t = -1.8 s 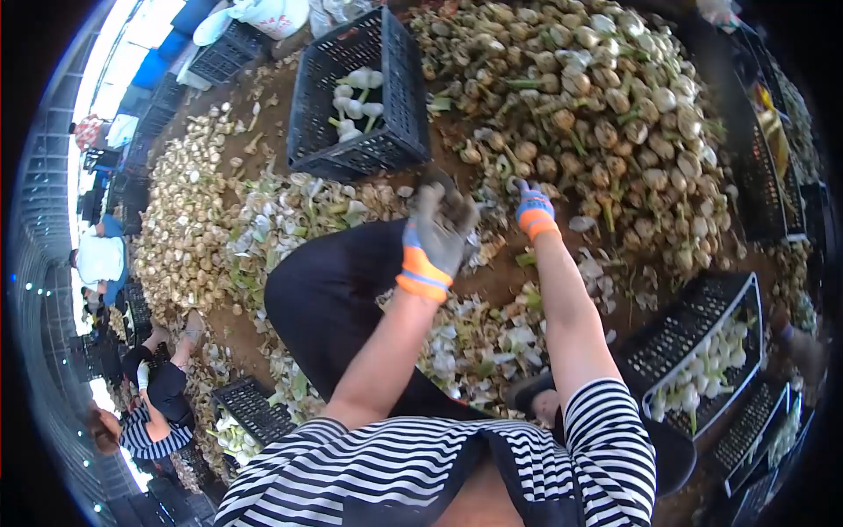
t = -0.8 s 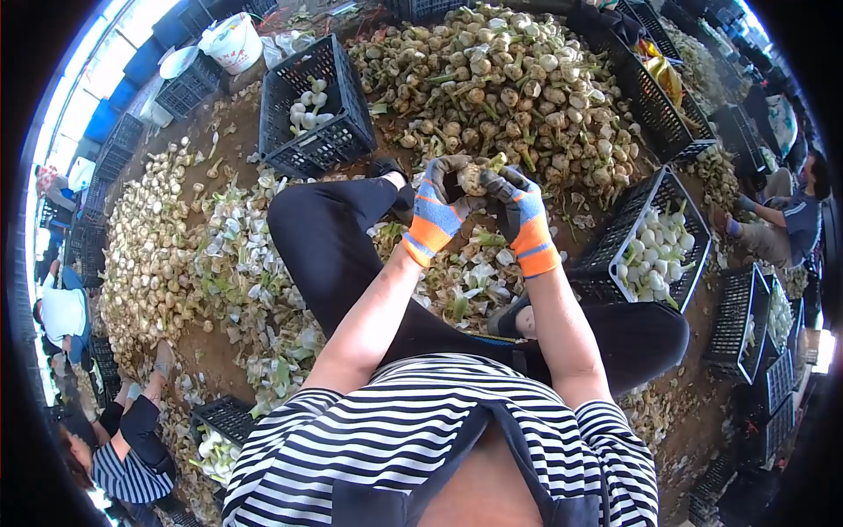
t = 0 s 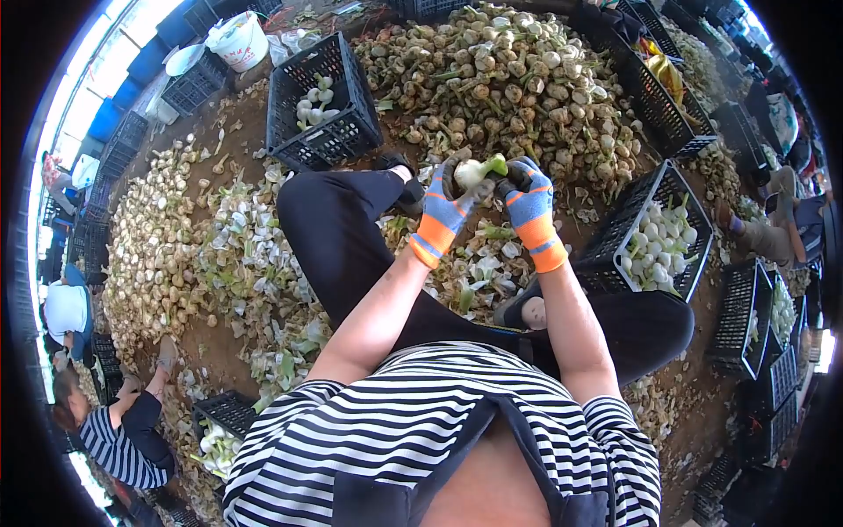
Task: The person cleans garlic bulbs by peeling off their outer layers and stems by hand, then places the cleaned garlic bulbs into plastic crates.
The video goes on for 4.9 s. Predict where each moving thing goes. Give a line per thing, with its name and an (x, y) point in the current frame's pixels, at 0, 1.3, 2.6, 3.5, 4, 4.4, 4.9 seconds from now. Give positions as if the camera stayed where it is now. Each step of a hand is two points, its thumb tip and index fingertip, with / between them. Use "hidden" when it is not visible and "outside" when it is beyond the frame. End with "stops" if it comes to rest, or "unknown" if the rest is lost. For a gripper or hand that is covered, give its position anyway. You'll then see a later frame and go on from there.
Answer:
garlic bulb with green stem: (472, 174) (464, 174) (541, 137) hidden hidden hidden hidden
left hand: (479, 179)/(474, 156) (472, 178)/(464, 158) (489, 127)/(490, 120) (505, 194)/(500, 155) (502, 186)/(507, 152) (505, 192)/(500, 157) (498, 178)/(499, 158)
right hand: (493, 177)/(497, 171) (491, 184)/(495, 170) (488, 183)/(493, 170) (508, 173)/(510, 158) (508, 172)/(507, 156) (506, 176)/(505, 159) (511, 181)/(512, 173)

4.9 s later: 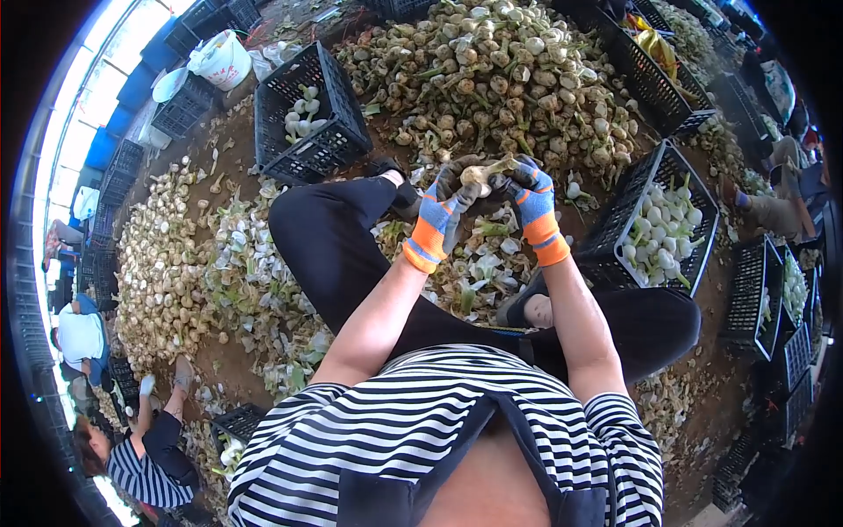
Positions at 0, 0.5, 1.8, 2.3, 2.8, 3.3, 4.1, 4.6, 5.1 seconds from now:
small garlic bulb with thin stem: (477, 178) (470, 181) (429, 201) (394, 195) (391, 186) (436, 174) (459, 176) (465, 178) (463, 198)
left hand: (476, 184)/(478, 161) (477, 187)/(474, 167) (438, 217)/(411, 166) (407, 195)/(369, 163) (399, 176)/(390, 171) (448, 183)/(437, 160) (459, 180)/(459, 167) (475, 192)/(465, 166) (482, 220)/(470, 170)
right hand: (493, 183)/(494, 174) (497, 186)/(499, 173) (455, 192)/(432, 188) (409, 191)/(407, 187) (466, 179)/(455, 170) (448, 177)/(449, 152) (480, 175)/(477, 165) (486, 179)/(483, 169) (490, 197)/(489, 173)

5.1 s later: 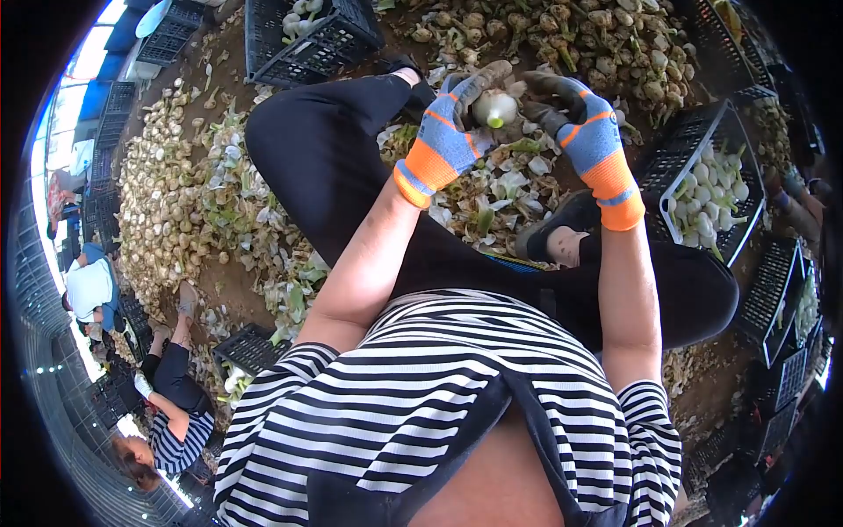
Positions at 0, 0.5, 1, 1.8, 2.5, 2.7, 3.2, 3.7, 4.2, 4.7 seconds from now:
left hand: (518, 141)/(507, 74) (513, 126)/(502, 71) (496, 106)/(481, 77) (482, 89)/(494, 74) (507, 80)/(498, 66) (507, 92)/(504, 81) (579, 80)/(575, 59) (578, 84)/(588, 71) (536, 72)/(536, 64) (594, 102)/(608, 82)
right hand: (531, 112)/(532, 82) (528, 96)/(527, 80) (517, 110)/(523, 102) (577, 94)/(580, 88) (626, 100)/(631, 108) (616, 116)/(630, 116) (670, 94)/(636, 61) (625, 86)/(551, 71) (579, 63)/(520, 56) (685, 76)/(699, 82)

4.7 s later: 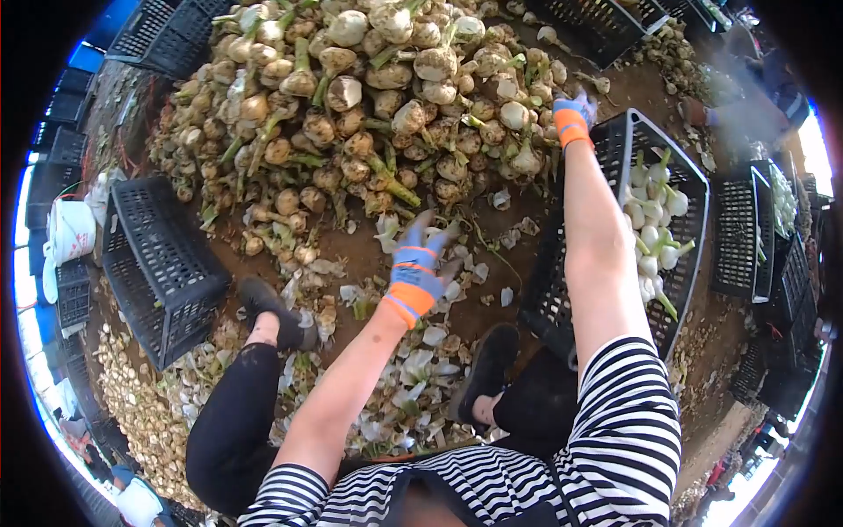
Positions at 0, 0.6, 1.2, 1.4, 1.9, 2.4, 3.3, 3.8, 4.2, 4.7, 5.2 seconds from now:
garlic bulb with long green stem: hidden hidden hidden hidden hidden hidden (477, 118) (402, 208) (435, 231) (435, 239) (412, 244)
left hand: (449, 266)/(455, 230) (525, 208)/(538, 184) (464, 228)/(476, 217) (397, 250)/(406, 236) (265, 291)/(268, 259) (302, 398)/(296, 387) (114, 404)/(96, 397) (335, 499)/(283, 429) (418, 432)/(395, 378) (422, 388)/(448, 340) (416, 404)/(401, 333)
right hand: (556, 94)/(577, 86) (562, 95)/(569, 95) (530, 126)/(532, 115) (520, 134)/(528, 130) (527, 149)/(533, 136) (502, 166)/(523, 150) (490, 167)/(494, 145) (463, 487)/(493, 428) (442, 411)/(449, 367) (463, 383)/(469, 363) (439, 386)/(446, 364)

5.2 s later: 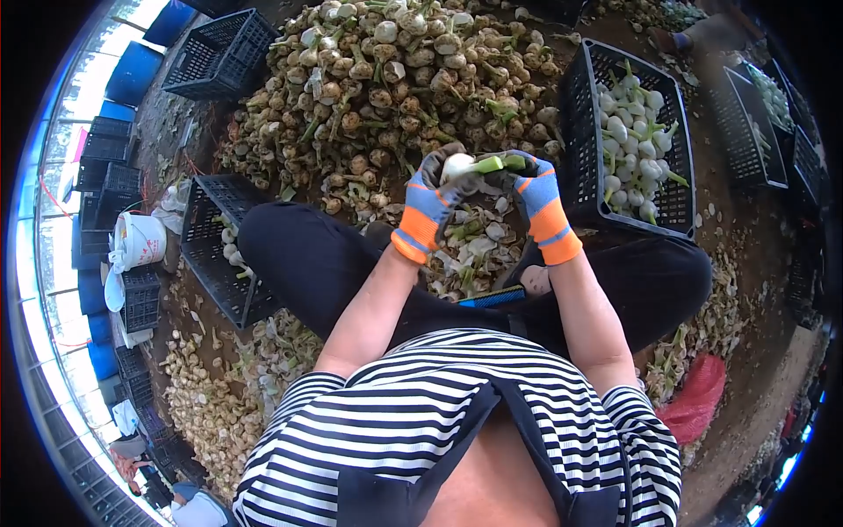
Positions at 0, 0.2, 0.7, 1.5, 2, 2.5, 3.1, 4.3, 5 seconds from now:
garlic bulb with long green stem: (461, 169) (458, 171) (452, 183) (448, 174) (420, 165) (418, 164) (654, 152) hidden hidden
large garlic bulb with thick stem: hidden hidden hidden hidden hidden hidden (548, 100) (406, 172) (406, 176)
left hand: (477, 180)/(460, 152) (476, 187)/(455, 148) (468, 207)/(451, 147) (450, 177)/(434, 154) (385, 157)/(409, 141) (397, 147)/(407, 136) (432, 152)/(432, 137) (434, 190)/(396, 147) (388, 168)/(408, 148)
right hand: (491, 178)/(491, 160) (491, 176)/(490, 157) (473, 187)/(465, 163) (475, 185)/(478, 163) (512, 203)/(513, 185) (463, 194)/(459, 181) (546, 106)/(553, 96) (425, 163)/(423, 156) (443, 174)/(438, 162)

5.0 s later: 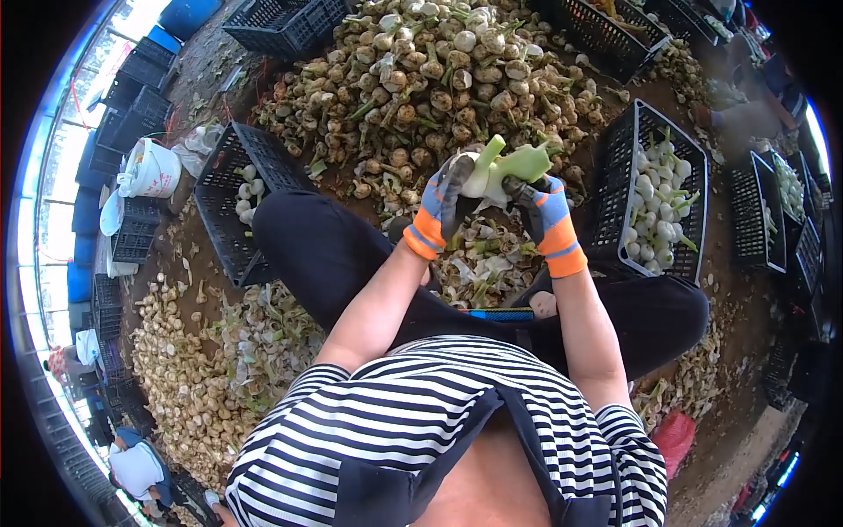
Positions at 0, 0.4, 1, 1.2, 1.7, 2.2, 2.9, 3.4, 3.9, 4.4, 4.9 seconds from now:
large garlic bulb with thick stem: (474, 175) (464, 179) (475, 194) (460, 179) (476, 178) (471, 165) (277, 152) hidden hidden hidden hidden
small brownish garlic bulb: hidden hidden hidden hidden hidden hidden (554, 204) (513, 162) (526, 181) (542, 194) (548, 201)
left hand: (463, 163)/(480, 151) (475, 201)/(464, 151) (496, 219)/(481, 160) (474, 183)/(463, 161) (465, 171)/(469, 152) (465, 151)/(467, 139) (401, 136)/(409, 124) (515, 177)/(508, 146) (515, 197)/(517, 164) (529, 199)/(533, 172) (555, 213)/(565, 200)
right hand: (509, 183)/(506, 171) (535, 185)/(537, 174) (503, 196)/(504, 176) (486, 198)/(489, 187) (510, 230)/(518, 224) (490, 162)/(488, 160) (548, 202)/(547, 200) (551, 167)/(541, 162) (538, 186)/(535, 171) (555, 205)/(558, 196) (549, 208)/(553, 194)

